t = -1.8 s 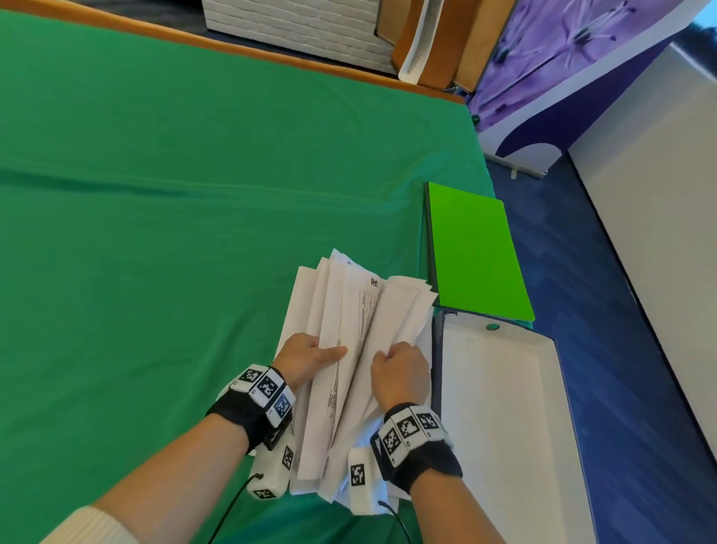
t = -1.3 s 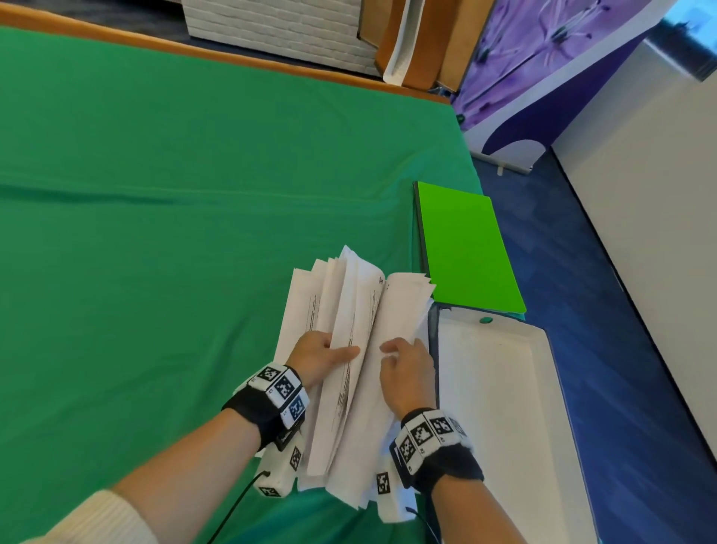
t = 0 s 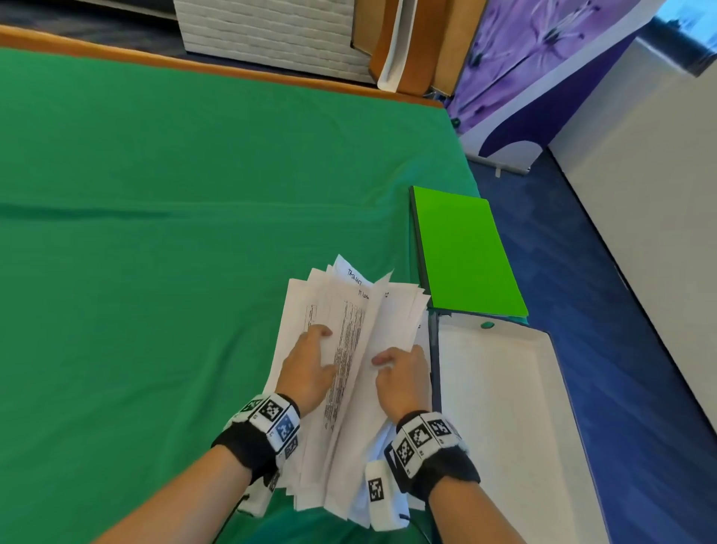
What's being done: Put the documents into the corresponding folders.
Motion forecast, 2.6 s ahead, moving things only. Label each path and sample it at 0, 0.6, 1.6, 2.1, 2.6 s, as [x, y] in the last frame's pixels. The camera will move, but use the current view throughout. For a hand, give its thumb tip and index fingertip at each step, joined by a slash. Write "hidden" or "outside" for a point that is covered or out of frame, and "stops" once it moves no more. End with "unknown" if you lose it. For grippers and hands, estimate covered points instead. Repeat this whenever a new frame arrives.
stack of printed documents: [350, 381] [348, 377] [343, 373] [363, 382] [346, 426]
white sheets with blank backs: hidden hidden [493, 338] [552, 237] [406, 297]
left hand: [337, 362]/[332, 333] [355, 357]/[338, 324] [354, 374]/[358, 339] [375, 387]/[377, 338] [335, 323]/[361, 336]
right hand: [386, 367]/[374, 359] [356, 330]/[372, 357] [545, 326]/[539, 315] outside/[700, 132] [472, 262]/[465, 269]

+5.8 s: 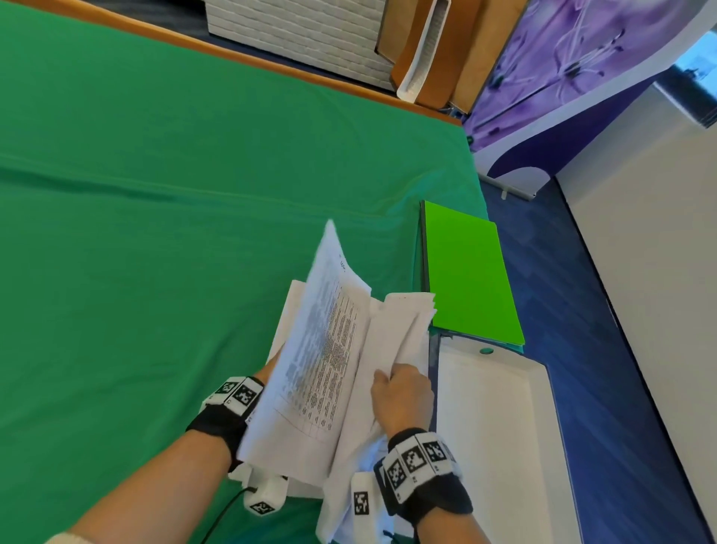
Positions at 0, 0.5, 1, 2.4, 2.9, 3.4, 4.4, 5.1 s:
stack of printed documents: [350, 398] [338, 393] [340, 386] [338, 377] [331, 383] [376, 404] [348, 391] [358, 395]
printed table sheet marked HR: hidden hidden hidden hidden hidden hidden [312, 364] [318, 383]
right hand: [382, 365]/[387, 376] [374, 357]/[380, 392] [374, 349]/[366, 383] [300, 370]/[348, 358] [345, 365]/[350, 365] [433, 390]/[443, 409] [345, 347]/[366, 338] [381, 377]/[369, 369]

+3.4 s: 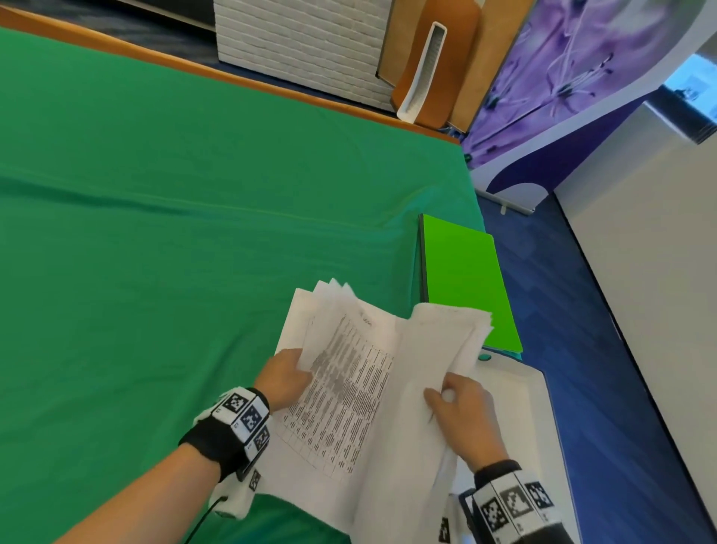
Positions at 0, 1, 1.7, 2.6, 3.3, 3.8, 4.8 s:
stack of printed documents: [375, 404] [349, 391] [358, 397] [350, 401] [354, 446] [350, 406] [355, 353]
printed table sheet marked HR: hidden [315, 364] [320, 386] [363, 339] [348, 339] [427, 390] [360, 434]
left hand: [308, 373]/[316, 369] [346, 333]/[368, 371] [300, 354]/[280, 355] [345, 349]/[357, 364] [304, 322]/[307, 348] [338, 340]/[319, 334] [344, 358]/[336, 346]
right hand: [430, 389]/[439, 406] [346, 348]/[366, 341] [381, 379]/[369, 372] [353, 345]/[356, 388] [369, 317]/[376, 309] [424, 358]/[431, 358] [366, 422]/[424, 399]

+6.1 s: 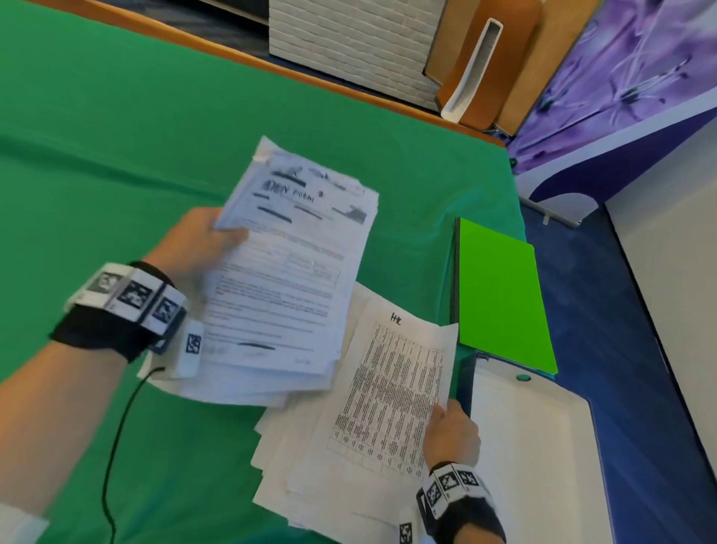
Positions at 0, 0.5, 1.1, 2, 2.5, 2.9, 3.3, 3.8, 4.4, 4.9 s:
stack of printed documents: [286, 275] [372, 404] [380, 406] [377, 406] [383, 407] [382, 404] [378, 404] [381, 402] [376, 402] [376, 397]
left hand: [250, 229]/[257, 234] [360, 368]/[352, 356] [339, 368]/[318, 367] [378, 371]/[369, 366] [350, 363]/[358, 378] [371, 355]/[353, 382] [382, 354]/[366, 376] [350, 348]/[350, 369] [397, 383]/[380, 365] [387, 377]/[374, 370]
right hand: [439, 404]/[440, 412] [451, 388]/[423, 406] [367, 389]/[386, 377] [414, 388]/[400, 388] [439, 389]/[426, 392] [415, 378]/[412, 400] [402, 373]/[385, 390] [433, 384]/[415, 398] [410, 379]/[415, 352] [398, 372]/[401, 374]

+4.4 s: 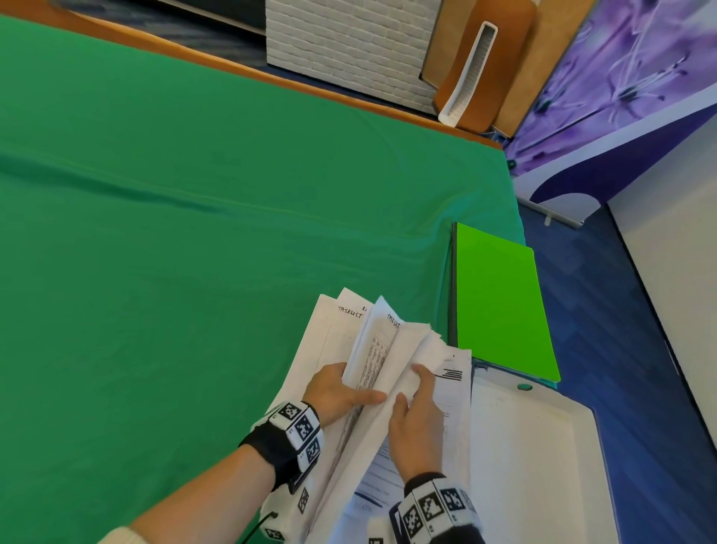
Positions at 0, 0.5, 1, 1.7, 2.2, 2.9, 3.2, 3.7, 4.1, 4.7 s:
left hand: [391, 398]/[373, 378] [381, 391]/[368, 383] [343, 372]/[353, 383] [366, 374]/[379, 389] [385, 385]/[384, 396] [400, 370]/[381, 385] [412, 393]/[383, 376] [343, 373]/[348, 391] [350, 358]/[356, 377] [389, 367]/[388, 396]
right hand: [404, 393]/[409, 365] [392, 385]/[395, 387] [430, 404]/[435, 395] [408, 385]/[414, 395] [413, 393]/[411, 417] [392, 396]/[389, 417] [415, 396]/[393, 401] [439, 406]/[417, 412] [422, 398]/[407, 424] [397, 415]/[382, 408]

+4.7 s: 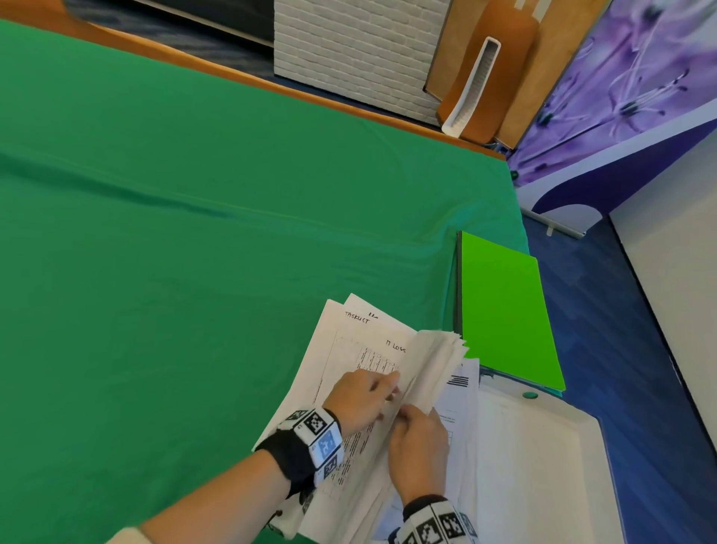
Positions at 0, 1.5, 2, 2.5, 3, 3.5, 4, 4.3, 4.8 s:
left hand: [398, 372]/[396, 400] [402, 377]/[380, 367] [342, 390]/[320, 385] [374, 379]/[370, 404] [344, 386]/[327, 391] [376, 389]/[370, 392] [323, 375]/[302, 376] [333, 374]/[317, 374] [357, 382]/[345, 386]
right hand: [405, 420]/[390, 413] [415, 402]/[404, 436] [409, 413]/[404, 427] [383, 405]/[385, 422] [384, 407]/[383, 407] [395, 411]/[389, 385] [405, 405]/[402, 414] stops

